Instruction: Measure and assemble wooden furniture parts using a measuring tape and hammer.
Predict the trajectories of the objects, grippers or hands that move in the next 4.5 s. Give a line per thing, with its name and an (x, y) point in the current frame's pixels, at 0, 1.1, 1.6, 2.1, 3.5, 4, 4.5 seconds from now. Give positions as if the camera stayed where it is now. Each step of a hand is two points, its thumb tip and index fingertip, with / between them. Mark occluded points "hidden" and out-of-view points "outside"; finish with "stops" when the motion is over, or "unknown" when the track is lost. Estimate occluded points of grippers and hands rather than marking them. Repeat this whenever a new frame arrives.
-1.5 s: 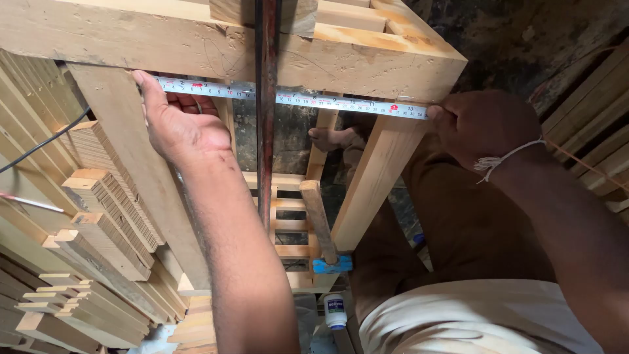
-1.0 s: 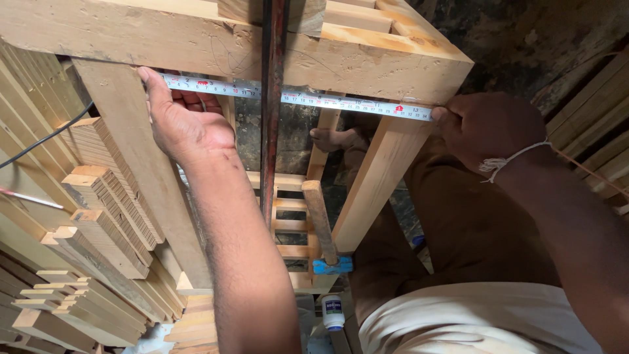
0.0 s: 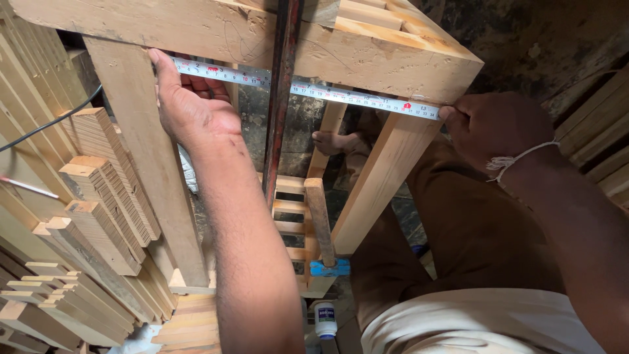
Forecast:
blue and white measuring tape: (307, 89) (374, 1) (221, 314) (232, 306) (234, 297) stops
left hand: (150, 52)/(168, 46) (267, 307)/(266, 303) (265, 298)/(263, 303) (279, 292)/(277, 297) (294, 290)/(293, 293) (295, 290)/(295, 289) (292, 291)/(287, 294)
right hand: (443, 109)/(460, 122) outside (164, 280)/(161, 282) (188, 291)/(185, 294) (187, 289)/(179, 291) (186, 286)/(182, 286) (185, 279)/(177, 278)

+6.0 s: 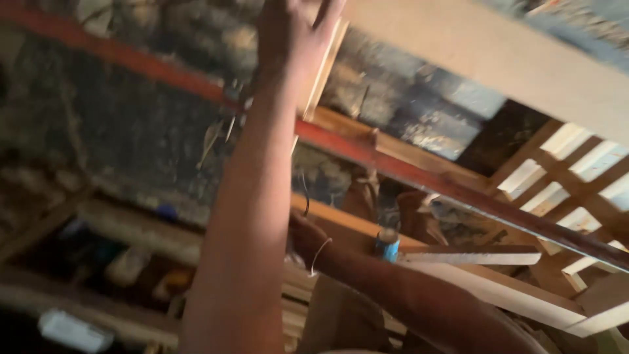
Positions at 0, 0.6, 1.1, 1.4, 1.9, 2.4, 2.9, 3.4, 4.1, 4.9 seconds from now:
blue-headed hammer with wooden handle: (437, 256) (429, 258) (424, 261) outside outside outside outside outside outside (451, 82)
left hand: (350, 1)/outside outside outside outside outside outside outside outside outside (304, 241)/(290, 217)
right hand: (287, 250)/(280, 238) (404, 287)/(401, 261) (420, 286)/(412, 280) outside outside outside outside outside outside (453, 128)/(469, 91)

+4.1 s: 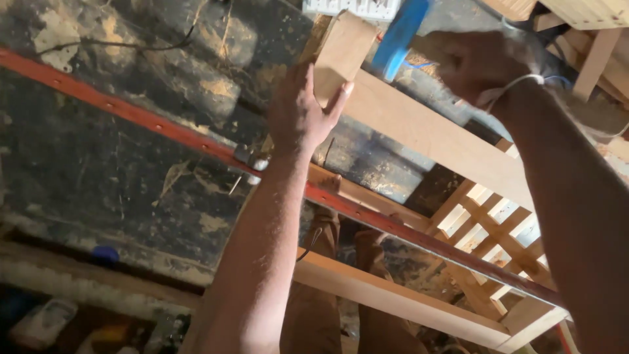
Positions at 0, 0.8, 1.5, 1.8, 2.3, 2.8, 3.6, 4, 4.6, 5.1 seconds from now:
blue and white measuring tape: hidden (276, 275) (340, 254) (345, 215) (397, 102) (319, 181) (307, 170) (311, 168) stops
blue-headed hammer with wooden handle: (425, 47) (433, 156) stops
left hand: (348, 85)/(314, 63) (293, 282)/(283, 259) (326, 254)/(326, 235) (316, 250)/(306, 241) (275, 247)/(262, 242) (301, 214)/(299, 214) (267, 251)/(262, 244) (272, 253)/(266, 244) stops
right hand: (445, 61)/(445, 28) (427, 190)/(441, 167) (342, 274)/(332, 246) (361, 216)/(355, 204) (431, 88)/(438, 101) (334, 156)/(338, 155) (349, 97)/(359, 88) (353, 96)/(364, 88) stops

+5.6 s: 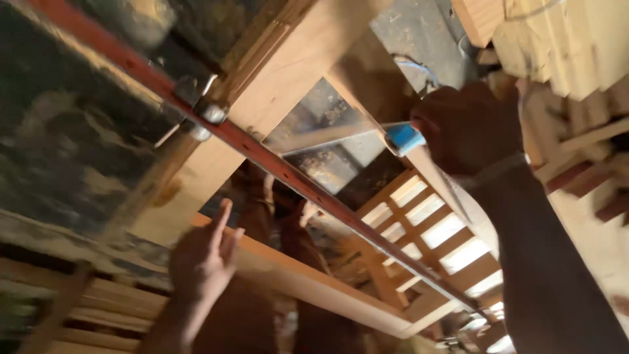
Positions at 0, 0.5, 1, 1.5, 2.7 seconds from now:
blue and white measuring tape: (339, 136) (419, 275) (345, 322) (313, 329) (424, 283)
left hand: (238, 230)/(231, 202) (400, 271)/(407, 247) (481, 267)/(468, 256) (463, 260)/(451, 251) (499, 243)/(477, 229)
right hand: (418, 119)/(422, 121) (463, 314)/(459, 307) outside outside (409, 329)/(403, 329)

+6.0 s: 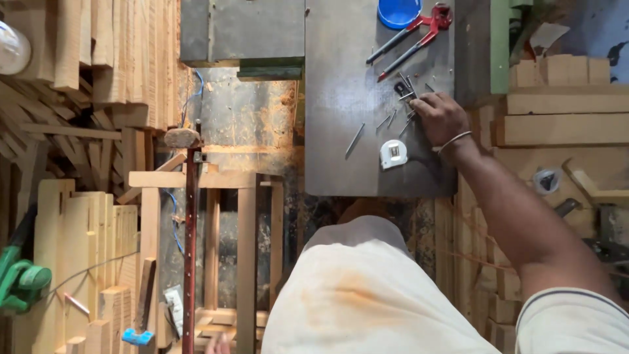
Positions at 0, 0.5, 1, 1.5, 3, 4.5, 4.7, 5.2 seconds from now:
bunch of metal nails: (407, 90) (409, 84) (414, 78) (409, 75) (408, 72) (409, 79) (408, 78) (388, 113)
left hand: (224, 324)/(217, 320) (250, 317)/(241, 314) (230, 301)/(222, 298) (238, 310)/(233, 310) (241, 298)/(234, 299) (244, 299)/(237, 298) (242, 296)/(236, 295) (241, 291)/(234, 291)
right hand: (421, 105)/(414, 102) (415, 91)/(414, 89) (420, 79)/(418, 77) (406, 84)/(413, 83) (406, 64)/(411, 63) (453, 36)/(395, 61) (452, 34)/(395, 60) (385, 117)/(381, 113)

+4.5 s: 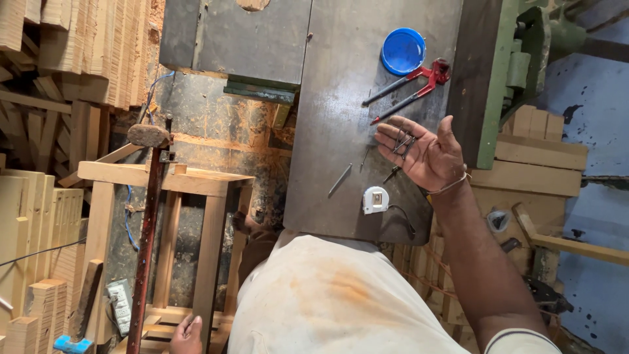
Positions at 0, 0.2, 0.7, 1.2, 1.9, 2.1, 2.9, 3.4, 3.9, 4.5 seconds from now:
bunch of metal nails: (403, 144) (402, 143) (374, 161) (423, 150) (412, 163) (395, 171) (236, 290) (194, 307) outside hidden
left hand: (199, 314)/(192, 311) (198, 311)/(191, 308) (197, 307)/(189, 304) (191, 303)/(184, 300) (197, 310)/(190, 308) (199, 307)/(193, 304) (224, 255)/(253, 246) (192, 311)/(202, 300) outside outside
right hand: (452, 115)/(391, 119) (452, 113)/(392, 118) (371, 163)/(368, 159) (436, 144)/(426, 133) (408, 160)/(404, 158) (394, 170)/(391, 166) (245, 319)/(225, 330) (193, 313)/(185, 310) outside (115, 284)/(89, 284)

